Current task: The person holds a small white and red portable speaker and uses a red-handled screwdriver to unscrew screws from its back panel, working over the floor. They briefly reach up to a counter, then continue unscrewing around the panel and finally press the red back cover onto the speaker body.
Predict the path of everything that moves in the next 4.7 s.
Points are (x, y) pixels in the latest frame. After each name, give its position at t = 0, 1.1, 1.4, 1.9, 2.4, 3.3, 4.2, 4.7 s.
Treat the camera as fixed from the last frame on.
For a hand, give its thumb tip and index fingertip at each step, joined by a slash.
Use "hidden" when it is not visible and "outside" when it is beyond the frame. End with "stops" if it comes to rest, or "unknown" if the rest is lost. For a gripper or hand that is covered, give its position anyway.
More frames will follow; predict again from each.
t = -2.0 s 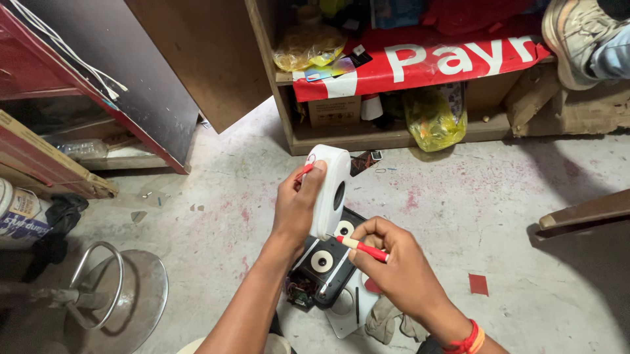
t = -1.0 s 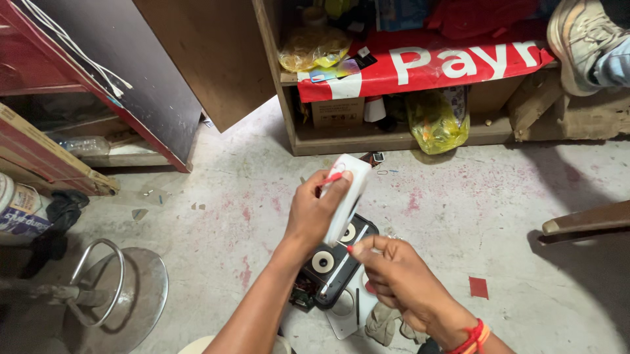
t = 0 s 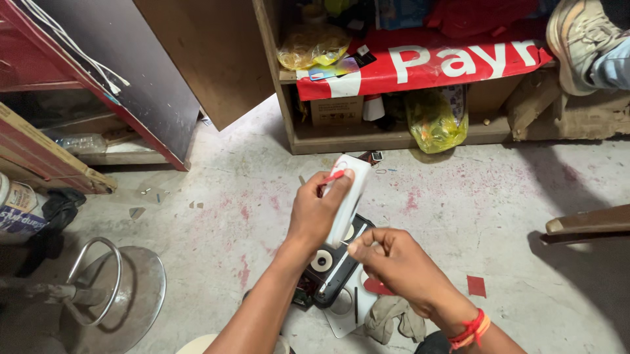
white and red portable speaker: (345, 199) (333, 197) (333, 198) (338, 194) (329, 195) (337, 195) stops
left hand: (348, 177)/(348, 187) (326, 165)/(339, 180) (330, 169)/(340, 182) (345, 178)/(336, 176) (325, 164)/(334, 180) (341, 174)/(333, 176) (332, 170)/(329, 173) (341, 174)/(329, 168)
right hand: (353, 249)/(353, 259) (356, 253)/(356, 235) (351, 256)/(349, 240) (366, 243)/(353, 263) (355, 249)/(359, 243) (364, 238)/(356, 261) (349, 249)/(360, 247) (355, 242)/(355, 253)

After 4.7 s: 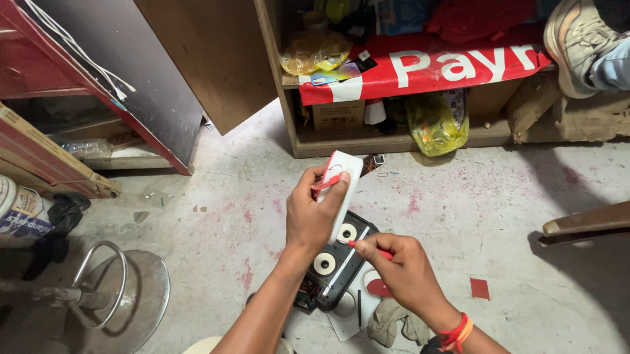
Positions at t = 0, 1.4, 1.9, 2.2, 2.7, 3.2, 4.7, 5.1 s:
white and red portable speaker: (340, 195) (333, 196) (340, 198) (341, 193) (341, 193) (344, 191) (344, 200) (358, 212)
red-handled screwdriver: (374, 251) (367, 251) (366, 244) (371, 236) (370, 237) (380, 243) (424, 230) (411, 232)
left hand: (345, 177)/(333, 171) (331, 174)/(331, 179) (340, 177)/(334, 185) (342, 170)/(337, 179) (335, 168)/(337, 175) (344, 168)/(343, 182) (307, 164)/(365, 164) (331, 175)/(383, 182)
right hand: (359, 243)/(359, 254) (357, 253)/(369, 248) (359, 243)/(366, 261) (361, 234)/(370, 239) (367, 239)/(371, 238) (367, 247)/(371, 236) (424, 247)/(430, 222) (405, 248)/(415, 223)

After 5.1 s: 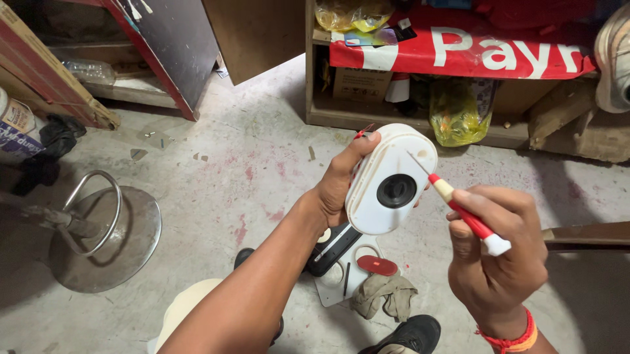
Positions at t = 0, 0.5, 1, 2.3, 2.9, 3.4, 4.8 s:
white and red portable speaker: (391, 179) (395, 185) (395, 186) (378, 180) (381, 182) (382, 175) (365, 183)
red-handled screwdriver: (459, 204) (455, 199) (452, 199) (428, 187) (433, 195) (427, 194) (414, 191)
left hand: (374, 134)/(422, 153) (389, 140)/(428, 160) (399, 152)/(418, 169) (396, 162)/(384, 140) (396, 169)/(387, 144) (398, 174)/(387, 142) (385, 165)/(380, 151)
right hand: (450, 219)/(465, 195) (443, 208)/(457, 190) (441, 202)/(452, 187) (422, 190)/(427, 179) (429, 192)/(425, 190) (434, 196)/(418, 202) (411, 198)/(416, 189)

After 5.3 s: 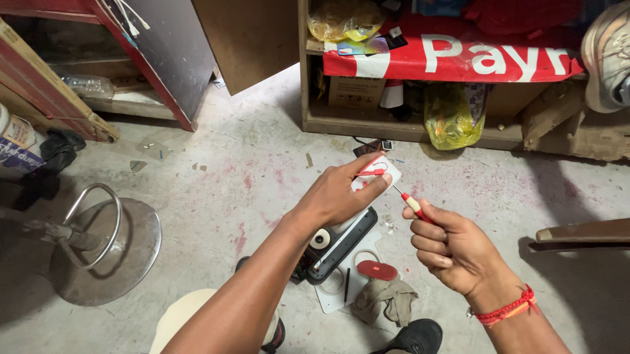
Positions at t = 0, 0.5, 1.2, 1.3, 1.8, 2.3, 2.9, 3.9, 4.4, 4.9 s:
white and red portable speaker: (371, 184) (369, 182) (375, 173) (374, 172) (377, 172) (379, 172) (380, 170) (374, 166) stops
red-handled screwdriver: (414, 206) (419, 197) (419, 198) (421, 199) (418, 199) (419, 194) (418, 194) (391, 207) (393, 203) (388, 207)
left hand: (389, 181)/(378, 155) (384, 170)/(376, 147) (389, 173)/(382, 138) (389, 173)/(381, 138) (392, 177)/(384, 138) (394, 178)/(385, 135) (395, 179)/(387, 132) (391, 202)/(383, 132) (391, 201)/(381, 131) (386, 199)/(377, 130)
right hand: (427, 199)/(409, 215) (414, 203)/(421, 195) (415, 201)/(417, 197) (407, 201)/(416, 192) (427, 188)/(407, 208) (421, 192)/(410, 205) (425, 191)/(410, 204) (400, 198)/(381, 204) (395, 202)/(386, 203) (396, 200)/(383, 203)

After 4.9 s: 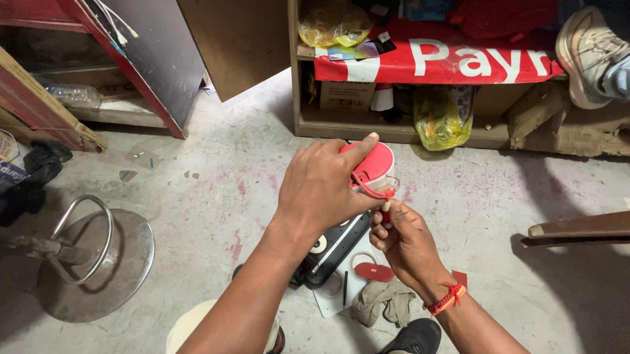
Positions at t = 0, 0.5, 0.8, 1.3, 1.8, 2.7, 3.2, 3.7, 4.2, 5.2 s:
red-handled screwdriver: (386, 209) (390, 204) (387, 206) (386, 211) (386, 206) (386, 206) (382, 203) (389, 192) (402, 183) (409, 182)
left hand: (384, 202)/(374, 134) (386, 197)/(374, 132) (381, 195)/(370, 132) (378, 203)/(372, 136) (378, 198)/(369, 136) (380, 187)/(365, 134) (377, 185)/(360, 133) (376, 189)/(365, 133) (375, 187)/(361, 133) (374, 182)/(356, 134)
right hand: (393, 202)/(381, 205) (390, 210)/(386, 205) (391, 209)/(381, 203) (396, 199)/(380, 213) (386, 209)/(379, 207) (390, 205)/(377, 207) (388, 202)/(374, 208) (387, 198)/(381, 203) (407, 185)/(399, 188) (401, 193)/(393, 189)

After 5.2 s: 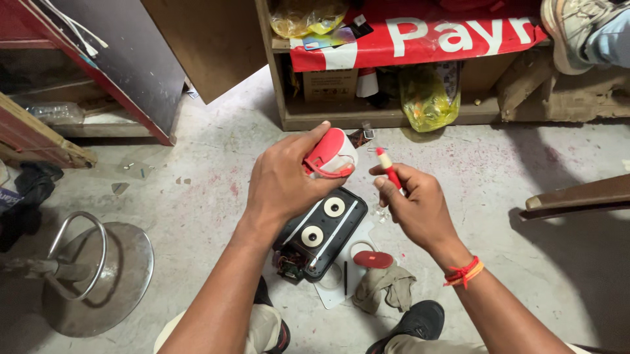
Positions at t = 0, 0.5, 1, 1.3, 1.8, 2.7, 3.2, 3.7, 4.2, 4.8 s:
white and red portable speaker: (331, 155) (326, 163) (342, 173) (343, 175) (343, 174) (338, 171) (331, 161) (334, 165) stops
red-handled screwdriver: (388, 167) (431, 150) (443, 170) (444, 169) (442, 171) (431, 186) (411, 210) (403, 219) (380, 230) (379, 226)
left hand: (349, 172)/(326, 124) (290, 117)/(343, 126) (312, 124)/(367, 136) (316, 127)/(366, 137) (316, 127)/(366, 137) (302, 120)/(362, 135) (293, 115)/(349, 124) (296, 116)/(354, 126) (304, 119)/(359, 131) (308, 119)/(358, 131)
right hand: (381, 179)/(373, 176) (424, 168)/(423, 146) (444, 170)/(444, 163) (458, 174)/(445, 168) (465, 181)/(446, 171) (457, 202)/(431, 184) (437, 206)/(412, 206) (415, 220)/(401, 217) (375, 236)/(378, 230) (372, 232)/(376, 225)

